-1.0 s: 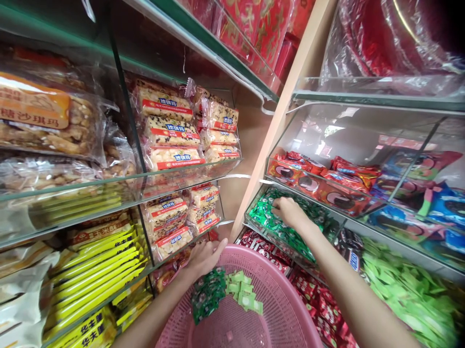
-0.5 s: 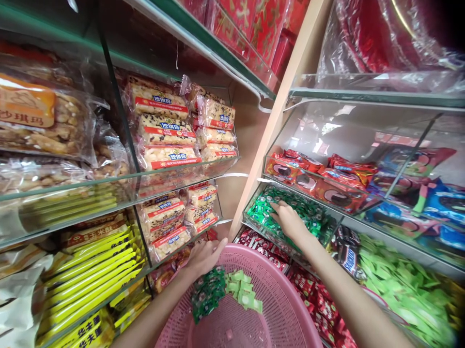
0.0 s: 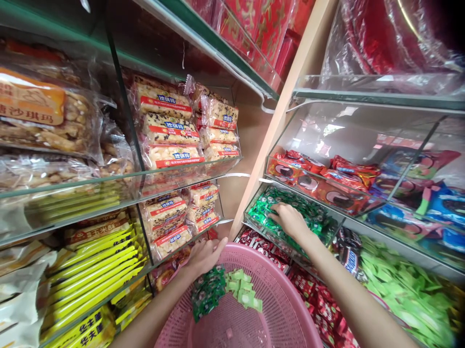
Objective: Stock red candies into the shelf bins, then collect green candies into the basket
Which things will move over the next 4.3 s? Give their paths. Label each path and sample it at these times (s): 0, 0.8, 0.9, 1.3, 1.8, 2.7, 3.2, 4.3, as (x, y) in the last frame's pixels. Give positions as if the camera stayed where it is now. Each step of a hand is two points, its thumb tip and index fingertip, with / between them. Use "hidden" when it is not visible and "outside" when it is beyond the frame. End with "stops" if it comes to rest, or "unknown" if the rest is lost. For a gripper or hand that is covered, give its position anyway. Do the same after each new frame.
pink plastic basket: (236, 304) (235, 302) (235, 303) (235, 309) (231, 312) (230, 316) stops
bunch of dark green candies: (208, 292) (208, 292) (208, 292) (208, 292) (208, 292) (202, 301) (202, 301) (205, 295)
right hand: (271, 215)/(271, 213) (264, 206)/(264, 205) (264, 205)/(263, 203) (264, 207)/(263, 204) (228, 268)/(227, 272) (202, 288)/(196, 277) (200, 295)/(194, 279) (210, 280)/(205, 266)

